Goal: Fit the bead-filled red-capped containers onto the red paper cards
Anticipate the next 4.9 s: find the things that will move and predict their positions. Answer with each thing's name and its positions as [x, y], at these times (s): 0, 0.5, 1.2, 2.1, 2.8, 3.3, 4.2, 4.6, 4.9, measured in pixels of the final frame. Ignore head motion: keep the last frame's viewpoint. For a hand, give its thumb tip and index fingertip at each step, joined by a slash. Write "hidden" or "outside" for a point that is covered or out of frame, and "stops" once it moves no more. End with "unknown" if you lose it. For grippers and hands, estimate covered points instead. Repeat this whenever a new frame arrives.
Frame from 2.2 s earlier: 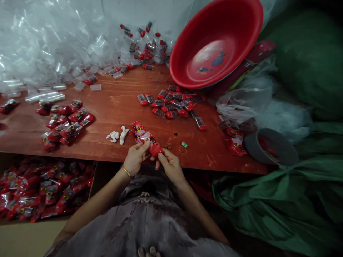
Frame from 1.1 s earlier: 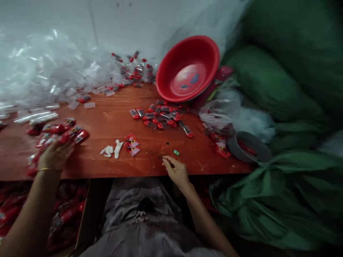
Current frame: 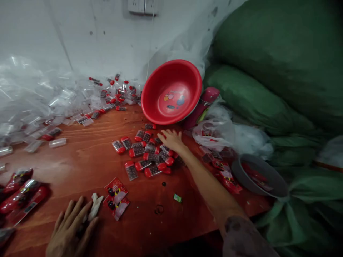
red printed card packet: hidden hidden hidden hidden hidden [115, 212] [114, 220] [118, 227] [122, 237]
red-capped bead container: hidden hidden hidden hidden hidden [152, 195] [157, 180] [144, 252] [141, 254]
bunch of red-capped bead containers: [149, 154] [149, 153] [150, 152] [160, 159] stops
left hand: [89, 224]/[93, 205] [93, 221]/[91, 203] [89, 216]/[89, 203] [92, 211]/[93, 207] [113, 204]/[116, 196] [117, 224]/[116, 205] [112, 216]/[114, 212] [117, 228]/[119, 222] [122, 237]/[125, 226]
right hand: [158, 134]/[161, 130] [159, 132]/[162, 127] [106, 160]/[112, 144] [137, 211]/[134, 203] [138, 217]/[134, 214] [125, 210]/[124, 222] [149, 188]/[152, 183] [151, 252]/[145, 244] [147, 249]/[142, 242]

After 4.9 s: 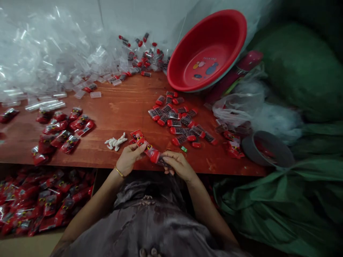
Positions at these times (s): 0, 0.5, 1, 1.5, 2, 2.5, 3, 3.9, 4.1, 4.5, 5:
red printed card packet: [147, 148] [146, 147] [147, 142] [147, 142] [149, 137] [141, 149] [138, 138] [132, 141] [129, 140] [107, 146] [78, 153]
red-capped bead container: [158, 158] [156, 155] [155, 152] [153, 148] [151, 142] [143, 148] [141, 142] [134, 144] [131, 142] [107, 148] [78, 155]
left hand: [148, 145]/[148, 146] [152, 147]/[150, 150] [146, 141]/[151, 151] [155, 146]/[156, 146] [155, 144]/[157, 148] [150, 151]/[150, 141] [141, 140]/[144, 140] [143, 145]/[144, 146] [139, 145]/[142, 147] [52, 138]/[74, 138] [139, 140]/[140, 136]
right hand: [161, 158]/[157, 158] [158, 156]/[156, 158] [157, 150]/[155, 157] [155, 151]/[152, 154] [156, 147]/[154, 149] [149, 148]/[152, 150] [146, 150]/[148, 150] [137, 154]/[141, 155] [133, 150]/[140, 154] [172, 142]/[175, 136] [157, 143]/[160, 137]

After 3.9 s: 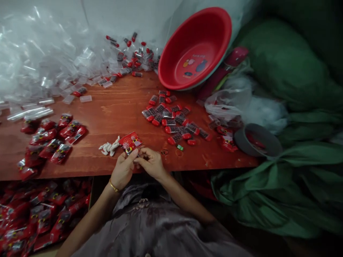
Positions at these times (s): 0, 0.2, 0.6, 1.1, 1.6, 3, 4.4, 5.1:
red printed card packet: [128, 145] [125, 145] [102, 153] [70, 164] stops
red-capped bead container: [129, 148] [126, 147] [103, 155] [71, 165] stops
red printed card packet: hidden hidden [136, 146] [136, 146] [137, 146] [139, 145] [145, 143] [143, 139]
red-capped bead container: hidden hidden hidden [156, 140] [163, 140] [161, 140] [157, 152] [154, 149]
left hand: [139, 149]/[140, 149] [135, 150]/[138, 150] [39, 150]/[65, 147] [135, 142]/[136, 139] [136, 142]/[136, 135] [138, 139]/[136, 144] [151, 148]/[145, 145] [151, 145]/[148, 143]
right hand: [133, 158]/[138, 158] [129, 155]/[137, 157] [168, 142]/[171, 136] [154, 144]/[156, 138] [140, 142]/[138, 136] [159, 141]/[160, 136] [150, 156]/[152, 148] [148, 152]/[149, 143]

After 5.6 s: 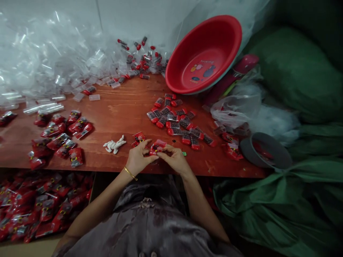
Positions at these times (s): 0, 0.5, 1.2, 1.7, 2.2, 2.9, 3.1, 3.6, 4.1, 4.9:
red printed card packet: [157, 147] [161, 149] [150, 137] [147, 137] [151, 141] [148, 146] [151, 149] [152, 145] [151, 139] [152, 140]
red-capped bead container: [156, 152] [156, 156] [156, 156] [166, 145] [168, 146] [161, 160] [160, 159] [164, 152] [161, 147] [158, 147]
left hand: [159, 157]/[153, 140] [160, 158]/[157, 144] [155, 144]/[154, 143] [149, 141]/[150, 142] [155, 141]/[153, 141] [152, 142]/[149, 145] [154, 146]/[152, 147] [159, 152]/[155, 148] [156, 145]/[156, 145] [160, 148]/[161, 152]
right hand: [156, 152]/[155, 150] [168, 140]/[165, 142] [153, 143]/[154, 133] [159, 148]/[160, 147] [157, 146]/[161, 146] [162, 158]/[161, 164] [161, 160]/[160, 164] [158, 152]/[158, 154] stops

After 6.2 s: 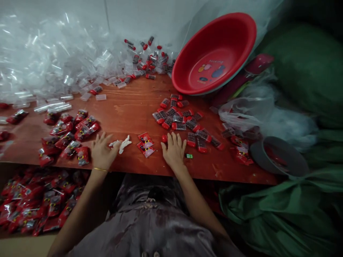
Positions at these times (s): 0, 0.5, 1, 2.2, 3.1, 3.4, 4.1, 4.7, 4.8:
red printed card packet: [146, 141] [146, 141] [146, 141] [147, 143] [150, 146] [153, 144] [148, 140] [140, 140] [128, 137]
red-capped bead container: [167, 138] [167, 140] [169, 141] [171, 140] [166, 157] [166, 153] [162, 148] [143, 143] [130, 139]
left hand: [120, 140]/[113, 135] [134, 143]/[132, 133] [147, 141]/[149, 140] [149, 140]/[145, 144] [156, 146]/[153, 149] [160, 149]/[157, 146] [160, 145]/[158, 143] [149, 146]/[149, 149] [134, 140]/[137, 142]
right hand: [164, 143]/[168, 134] [164, 143]/[167, 135] [165, 143]/[169, 135] [170, 139]/[171, 134] [163, 159]/[164, 156] [163, 153]/[163, 152] [161, 153]/[159, 151] [144, 147]/[151, 140] [154, 141]/[159, 134]

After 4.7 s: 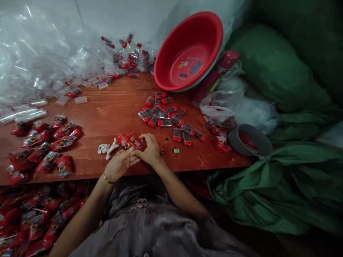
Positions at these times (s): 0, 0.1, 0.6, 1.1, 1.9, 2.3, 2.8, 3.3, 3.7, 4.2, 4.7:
red printed card packet: [125, 142] [113, 140] [43, 151] stops
red-capped bead container: [128, 144] [115, 142] [42, 153] stops
red-capped bead container: hidden hidden [163, 133] [161, 134] [164, 138] [164, 138] [160, 143] [150, 158] [150, 154] [144, 153] [136, 149]
left hand: [135, 147]/[136, 149] [120, 142]/[123, 144] [116, 148]/[114, 147] [134, 141]/[136, 139] [141, 145]/[139, 146] [138, 141]/[136, 146] [136, 143]/[136, 146] [141, 145]/[139, 148] [144, 148]/[140, 146] [142, 145]/[141, 146] [137, 143]/[140, 144]
right hand: [131, 148]/[138, 140] [140, 141]/[145, 133] [157, 139]/[159, 133] [157, 141]/[157, 138] [143, 146]/[141, 153] [169, 136]/[158, 134] [161, 149]/[161, 141] [154, 160]/[151, 152] [150, 157]/[149, 150] [145, 154]/[145, 147] [144, 150]/[144, 153]

